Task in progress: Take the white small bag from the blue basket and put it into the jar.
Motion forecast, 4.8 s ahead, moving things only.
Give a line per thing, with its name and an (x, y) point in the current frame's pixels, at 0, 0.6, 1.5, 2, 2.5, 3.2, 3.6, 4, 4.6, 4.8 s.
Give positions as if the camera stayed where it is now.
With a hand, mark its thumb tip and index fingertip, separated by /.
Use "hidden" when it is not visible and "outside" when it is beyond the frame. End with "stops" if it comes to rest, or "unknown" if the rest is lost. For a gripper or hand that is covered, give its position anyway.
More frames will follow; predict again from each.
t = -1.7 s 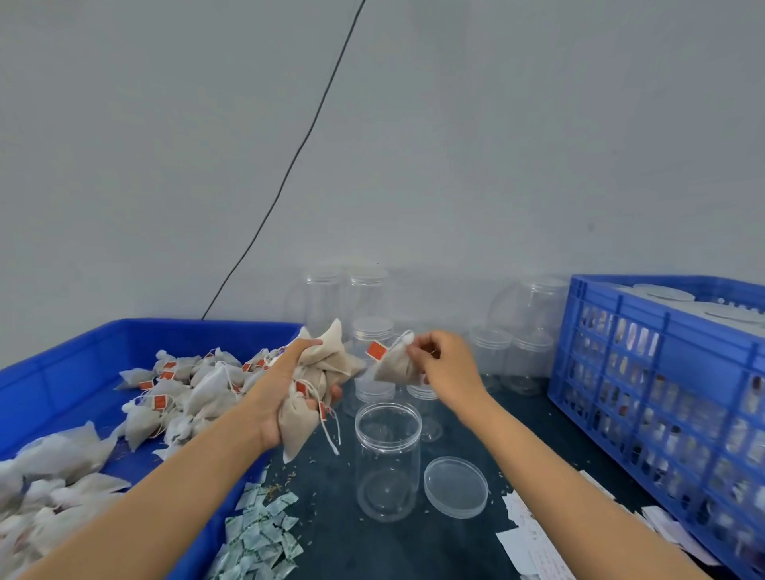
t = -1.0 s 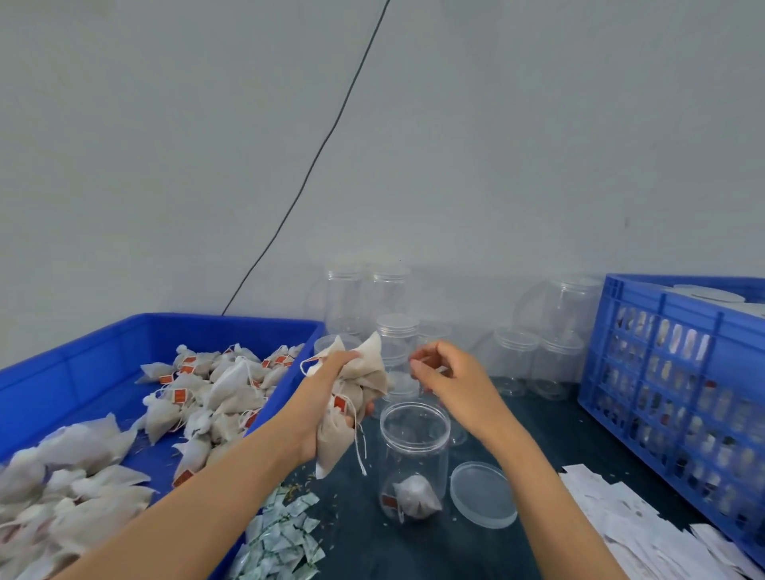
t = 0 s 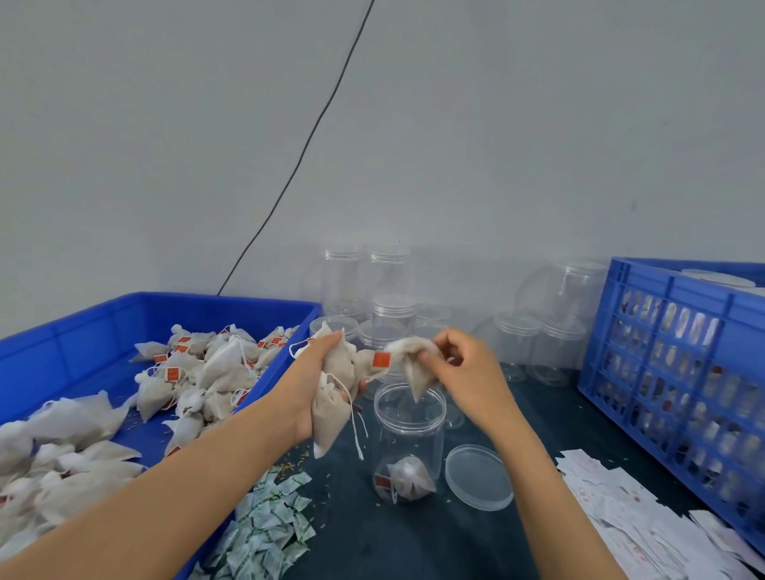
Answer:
bunch of white tea bags: (336, 386) (342, 383) (334, 383) (341, 387) (343, 391) (332, 394) (344, 402) (341, 426) (234, 369) hidden
white tea bag with red tag: (412, 362) (416, 456) (416, 456) (416, 456) (416, 456) (416, 456) (416, 456) hidden hidden hidden
white tea bag with red tag: hidden (387, 369) (401, 403) (388, 450) stops
white tea bag with red tag: hidden hidden hidden (360, 369) (363, 380) (413, 353) (417, 458) stops
white tea bag with red tag: hidden hidden hidden hidden hidden (340, 355) (357, 361) (373, 368) (419, 377) (416, 385)
left hand: (345, 329)/(351, 353) (361, 334)/(374, 357) (346, 330)/(361, 348) (335, 311)/(378, 358) (355, 348)/(373, 377) (338, 343)/(354, 351) (362, 352)/(374, 375) (374, 341)/(394, 381) (218, 308)/(245, 319) (228, 394)/(235, 410)
right hand: (420, 349)/(425, 360) (354, 380)/(368, 348) (398, 385)/(398, 379) (377, 352)/(373, 330) (344, 393)/(365, 367) (425, 337)/(433, 346) (390, 359)/(391, 329) (370, 364)/(370, 359) (412, 364)/(420, 367) (410, 376)/(417, 369)

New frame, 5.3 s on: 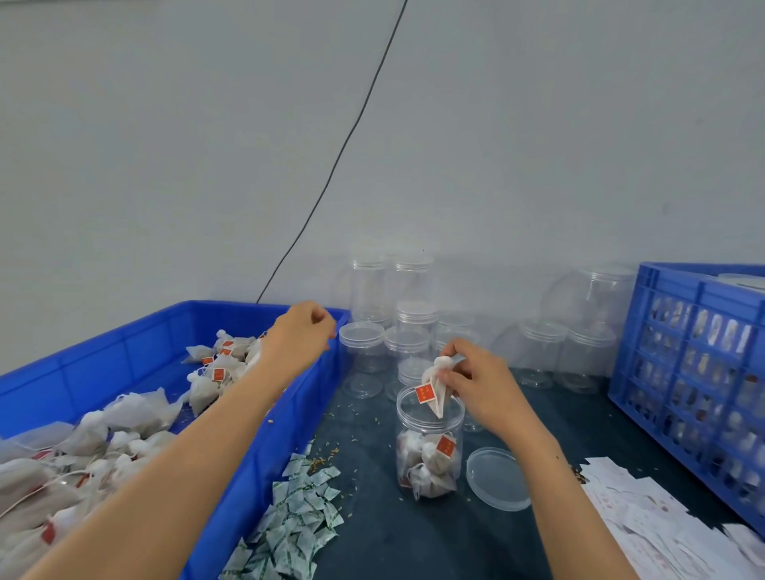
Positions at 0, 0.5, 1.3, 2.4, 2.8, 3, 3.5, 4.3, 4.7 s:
clear plastic jar: (429, 442) (429, 442) (427, 442) (425, 446) (425, 446) (425, 446) (425, 446) (431, 431) (428, 424)
white tea bag with red tag: (438, 384) (433, 391) (426, 432) (423, 424) (423, 424) (423, 424) (423, 424) (426, 413) (426, 410)
small green-white desiccant packet: hidden hidden hidden hidden (333, 473) (350, 437) (435, 406) (425, 441) (430, 435)
left hand: (325, 321)/(329, 330) (397, 389)/(396, 392) (453, 477)/(420, 407) (370, 407)/(376, 405) (332, 475)/(340, 451) (353, 439)/(354, 422) (425, 394)/(438, 386) (450, 474)/(418, 398) (453, 472)/(418, 399)
right hand: (437, 368)/(440, 368) (430, 379)/(431, 375) (445, 403)/(408, 417) (458, 368)/(434, 383) (464, 372)/(440, 387) (469, 375)/(446, 390) (468, 373)/(447, 388) (474, 374)/(440, 386) (541, 384)/(511, 388)

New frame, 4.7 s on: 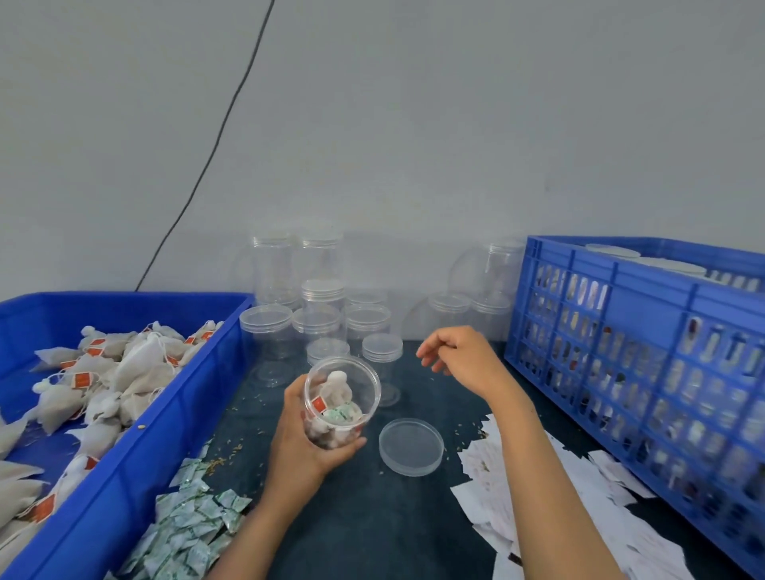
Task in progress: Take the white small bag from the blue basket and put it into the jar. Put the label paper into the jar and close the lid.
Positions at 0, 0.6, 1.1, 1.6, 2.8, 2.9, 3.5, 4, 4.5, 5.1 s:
clear plastic jar: (338, 404) (349, 409) (349, 409) (349, 409) (352, 417) (349, 418) (344, 416) (344, 414) (344, 407) (348, 408)
clear round jar lid: (411, 446) (411, 446) (411, 446) (411, 446) (411, 446) (411, 446) (411, 446) (411, 446) (411, 446) (406, 411)
small green-white desiccant packet: (341, 415) (352, 421) (350, 420) (352, 420) (355, 421) (352, 422) hidden hidden hidden hidden
white label paper with red print: hidden (501, 443) (498, 439) (483, 421) (354, 382) (348, 389) (349, 411) (352, 415) (337, 409) (340, 407)
right hand: (446, 352)/(420, 359) (503, 442)/(494, 432) (488, 439)/(496, 425) (473, 410)/(486, 414) (358, 395)/(354, 368) (350, 398)/(351, 369) (353, 397)/(336, 379) (348, 398)/(332, 396) (388, 375)/(404, 341) (406, 440)/(390, 355)

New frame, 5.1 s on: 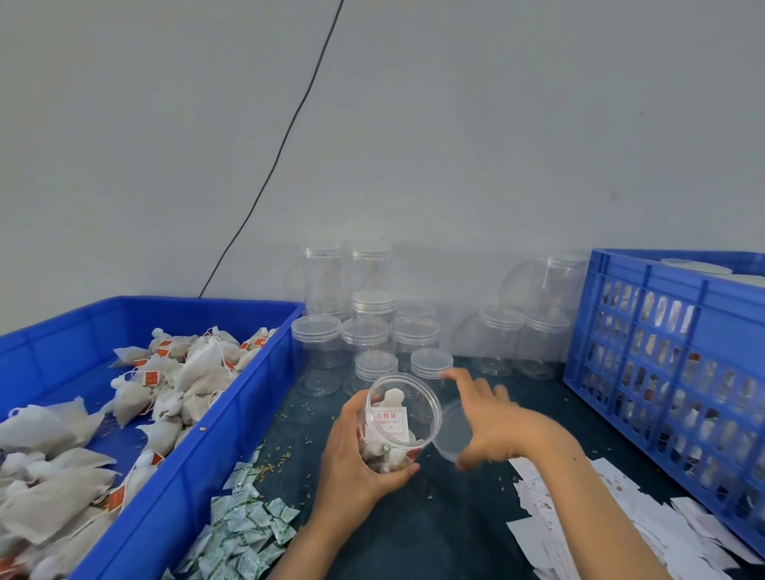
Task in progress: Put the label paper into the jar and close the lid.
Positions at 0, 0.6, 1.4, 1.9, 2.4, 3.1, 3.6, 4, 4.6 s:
clear plastic jar: (396, 425) (385, 429) (380, 423) (380, 416) (383, 411) (383, 412) (403, 412) (484, 400) outside
clear round jar lid: (458, 433) (400, 394) (401, 380) (400, 371) (406, 370) (405, 364) (437, 368) (507, 339) outside
white label paper with red print: (387, 423) hidden hidden hidden (375, 395) (373, 390) (414, 392) hidden hidden
left hand: (416, 472)/(382, 396) (418, 467)/(369, 394) (357, 393)/(400, 413) (352, 388)/(397, 410) (350, 390)/(379, 396) (348, 393)/(382, 395) (373, 403)/(404, 389) (442, 423)/(444, 416) outside/(722, 186)
right hand: (456, 464)/(439, 372) (368, 417)/(380, 354) (381, 394)/(371, 340) (385, 386)/(380, 333) (386, 376)/(391, 337) (376, 366)/(394, 333) (413, 370)/(436, 364) (465, 367)/(472, 346) outside

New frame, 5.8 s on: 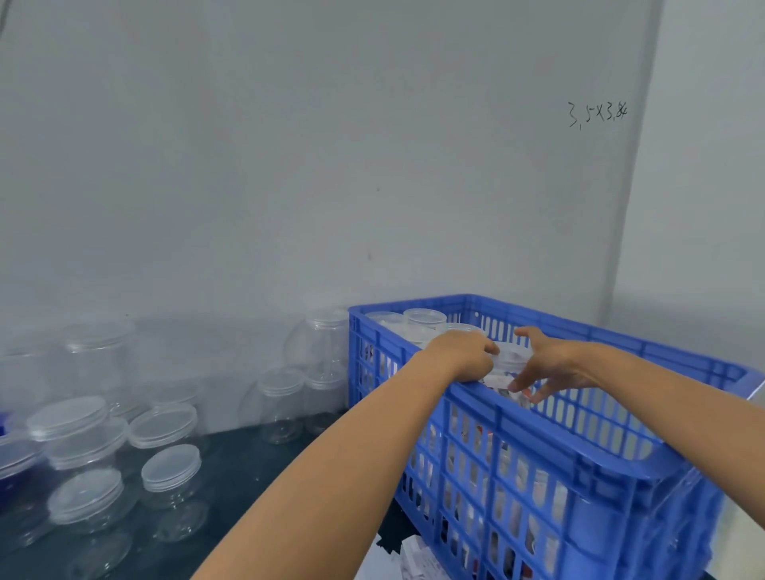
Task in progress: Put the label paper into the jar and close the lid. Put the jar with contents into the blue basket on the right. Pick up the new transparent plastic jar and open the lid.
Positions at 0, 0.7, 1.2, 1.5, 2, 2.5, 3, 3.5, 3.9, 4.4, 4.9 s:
clear plastic jar: (282, 407) (282, 407) (282, 407) (282, 407) (282, 407) (278, 406) (272, 387) (201, 488) (158, 567) (152, 571) (136, 576)
clear round jar lid: (281, 381) (281, 381) (281, 381) (281, 381) (281, 381) (275, 379) (273, 356) (215, 440) (172, 527) (163, 508) (155, 512)
left hand: (477, 356)/(497, 346) (354, 386)/(377, 375) (158, 461)/(188, 437) (196, 435)/(217, 410) (255, 405)/(250, 387) (270, 405)/(260, 375) (264, 408)/(242, 358) (193, 514)/(139, 443) outside/(114, 517) outside/(99, 524) outside/(109, 532)
right hand: (510, 393)/(510, 335) (380, 336)/(366, 328) (217, 436)/(203, 428) (230, 416)/(225, 411) (290, 396)/(295, 376) (286, 404)/(290, 373) (290, 374)/(298, 342) (245, 454)/(228, 428) (167, 481)/(189, 501) (113, 515)/(181, 480) (101, 531)/(159, 488)

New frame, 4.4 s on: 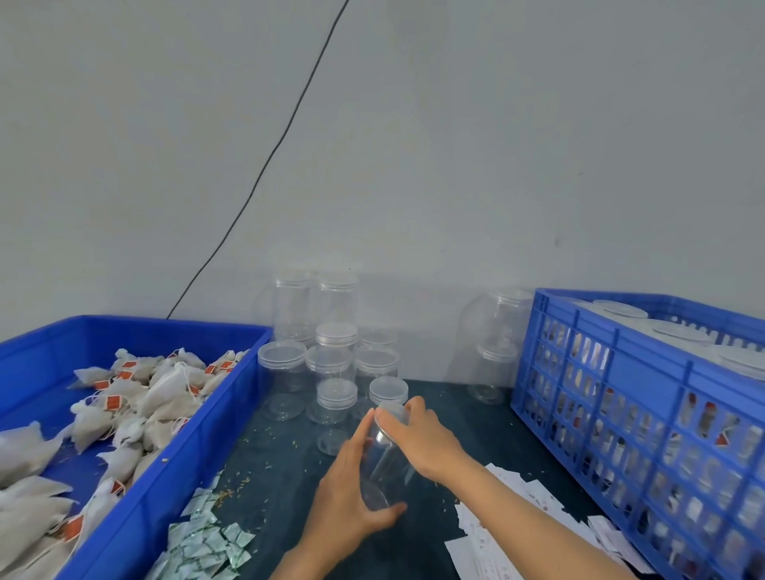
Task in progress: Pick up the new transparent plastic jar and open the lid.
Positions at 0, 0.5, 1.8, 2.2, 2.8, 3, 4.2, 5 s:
clear plastic jar: (386, 460) (378, 459) (375, 466) (377, 468) (380, 469) (379, 472) (367, 470) (344, 469)
clear round jar lid: (393, 417) (391, 418) (397, 436) (399, 437) (402, 438) (402, 439) (423, 420) (420, 486)
left hand: (412, 513)/(372, 411) (399, 509)/(376, 419) (389, 522)/(374, 441) (391, 521)/(374, 440) (392, 524)/(375, 439) (393, 526)/(375, 440) (380, 523)/(360, 444) (360, 523)/(342, 450)
right hand: (376, 408)/(404, 401) (372, 417)/(393, 401) (369, 449)/(370, 389) (362, 439)/(385, 377) (379, 465)/(382, 383) (369, 432)/(391, 388) (403, 454)/(394, 385) (418, 514)/(413, 448)

